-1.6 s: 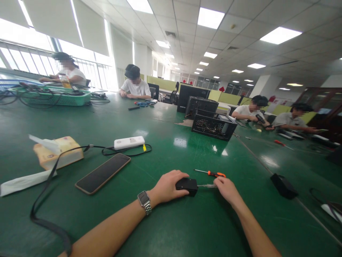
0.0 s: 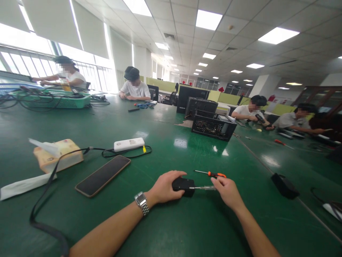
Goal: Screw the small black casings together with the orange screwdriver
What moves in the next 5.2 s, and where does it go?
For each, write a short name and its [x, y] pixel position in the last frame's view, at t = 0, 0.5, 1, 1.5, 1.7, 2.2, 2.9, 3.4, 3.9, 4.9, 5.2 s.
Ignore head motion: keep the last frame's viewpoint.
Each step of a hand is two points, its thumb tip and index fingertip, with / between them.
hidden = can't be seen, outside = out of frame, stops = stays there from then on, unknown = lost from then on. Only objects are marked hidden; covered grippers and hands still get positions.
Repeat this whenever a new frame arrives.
small black casing: [184, 186] [184, 181] [184, 180] [187, 181] [188, 182] [188, 181] [187, 180] [186, 180] [186, 180] [225, 163] [250, 177]
clear tester screwdriver: [204, 188] [206, 185] [205, 186] [204, 185] [203, 186] [198, 188] [190, 188] [196, 188] [207, 191] [205, 197] [205, 197]
left hand: [182, 192]/[186, 175] [182, 186]/[183, 170] [183, 186]/[184, 170] [185, 186]/[186, 171] [186, 188]/[187, 171] [185, 187]/[185, 172] [186, 187]/[183, 165] [185, 188]/[185, 169] [185, 188]/[184, 169] [178, 176]/[179, 164] [178, 175]/[179, 168]
right hand: [212, 179]/[219, 190] [214, 177]/[220, 190] [213, 178]/[219, 191] [210, 176]/[216, 191] [209, 177]/[214, 191] [202, 181]/[204, 195] [192, 189]/[194, 199] [197, 187]/[200, 200] [208, 192]/[216, 203] [230, 168]/[229, 160] [252, 175]/[255, 175]

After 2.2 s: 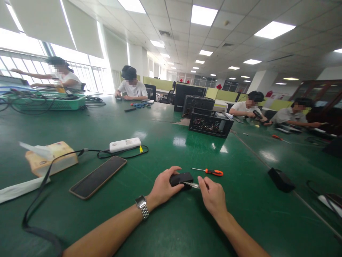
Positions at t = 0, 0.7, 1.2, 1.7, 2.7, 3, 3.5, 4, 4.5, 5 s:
small black casing: [182, 180] [180, 178] [180, 178] [180, 178] [217, 160] [246, 173] [245, 172] [248, 171] [245, 158] [245, 158]
clear tester screwdriver: [194, 186] [186, 186] [192, 186] [203, 188] [202, 195] stops
left hand: [182, 186]/[182, 170] [183, 185]/[180, 164] [182, 187]/[181, 167] [182, 186]/[181, 168] [175, 175]/[175, 163] [174, 173]/[175, 166] stops
right hand: [198, 179]/[201, 192] [189, 187]/[191, 197] [194, 184]/[197, 197] [205, 189]/[213, 199] [226, 165]/[225, 157] [249, 171]/[252, 171] [246, 168]/[247, 164] [242, 169]/[248, 165] [243, 171]/[246, 172] [271, 179]/[282, 180]

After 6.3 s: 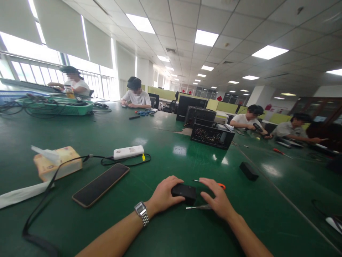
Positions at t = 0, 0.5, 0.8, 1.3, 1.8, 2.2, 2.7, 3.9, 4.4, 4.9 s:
small black casing: [184, 193] [178, 182] [180, 184] [180, 186] [181, 187] [181, 186] [181, 186] [183, 186] [179, 189] [176, 186]
orange screwdriver: [212, 183] [216, 180] [209, 186] [210, 187] [208, 187] [206, 194] [205, 195] [207, 197] [207, 188] [207, 189]
left hand: [184, 199]/[185, 184] [178, 188]/[177, 177] [179, 190]/[180, 177] [180, 193]/[181, 179] [181, 194]/[183, 181] [181, 194]/[182, 181] [181, 194]/[182, 181] [181, 194]/[182, 181] [178, 194]/[179, 182] [175, 188]/[175, 181]
right hand: [203, 196]/[199, 183] [224, 181]/[218, 182] [220, 185]/[214, 189] [219, 188]/[217, 186] [219, 193]/[218, 188] [220, 196]/[218, 192] [218, 199]/[216, 194] [212, 200]/[211, 199] [212, 192]/[210, 190] [203, 206]/[202, 206]

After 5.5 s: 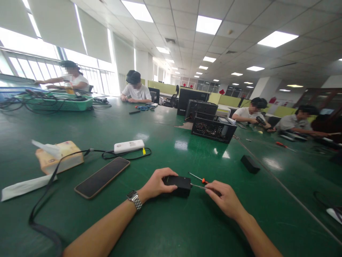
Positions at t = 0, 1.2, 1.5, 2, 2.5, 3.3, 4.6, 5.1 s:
small black casing: [177, 185] [183, 193] [183, 192] [182, 192] [184, 192] [183, 192] [187, 195] [189, 196]
clear tester screwdriver: [205, 188] [204, 200] [207, 199] [209, 197] [212, 198] [211, 196] [204, 196] hidden
left hand: [177, 187]/[178, 179] [183, 195]/[184, 186] [183, 194]/[183, 186] [182, 193]/[183, 185] [182, 193]/[182, 185] [183, 194]/[183, 186] [185, 200]/[185, 188] [188, 203]/[188, 190]
right hand: [208, 190]/[204, 191] [208, 202]/[208, 208] [209, 200]/[210, 207] [212, 198]/[213, 207] [216, 198]/[219, 208] [214, 198]/[215, 205] [206, 187]/[203, 186] [203, 188]/[198, 183]

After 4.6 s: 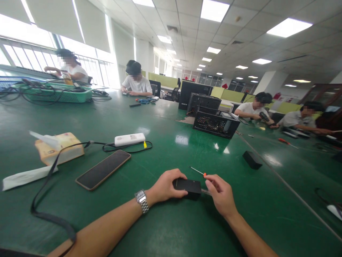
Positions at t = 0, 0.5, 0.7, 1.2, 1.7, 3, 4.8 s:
small black casing: [188, 188] [191, 190] [191, 190] [190, 188] [186, 185] [256, 181] [263, 184]
clear tester screwdriver: [207, 192] hidden hidden hidden [220, 199] stops
left hand: [186, 194]/[186, 182] [188, 196]/[189, 184] [188, 197]/[188, 183] [189, 197]/[187, 182] [185, 192]/[185, 179] [176, 170]/[177, 166] [176, 172]/[177, 172]
right hand: [208, 182]/[204, 181] [204, 183]/[199, 177] [203, 185]/[198, 179] [202, 185]/[203, 180] [207, 181]/[205, 175] [254, 173]/[257, 174] unknown

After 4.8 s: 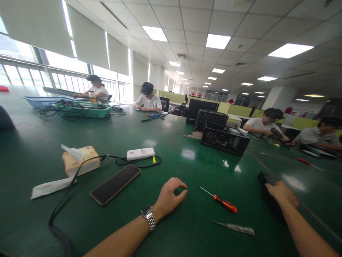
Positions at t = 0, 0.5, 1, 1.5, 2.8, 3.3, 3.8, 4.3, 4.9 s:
small black casing: hidden [270, 177] [201, 210] [201, 211] [200, 213] stops
orange screwdriver: [219, 200] [219, 200] [219, 200] [224, 191] [228, 191] [224, 193] [222, 190] [227, 192] [222, 190]
left hand: [186, 191]/[187, 191] [187, 192]/[188, 192] [194, 214]/[196, 197] [195, 213]/[195, 200] [193, 215]/[193, 201] stops

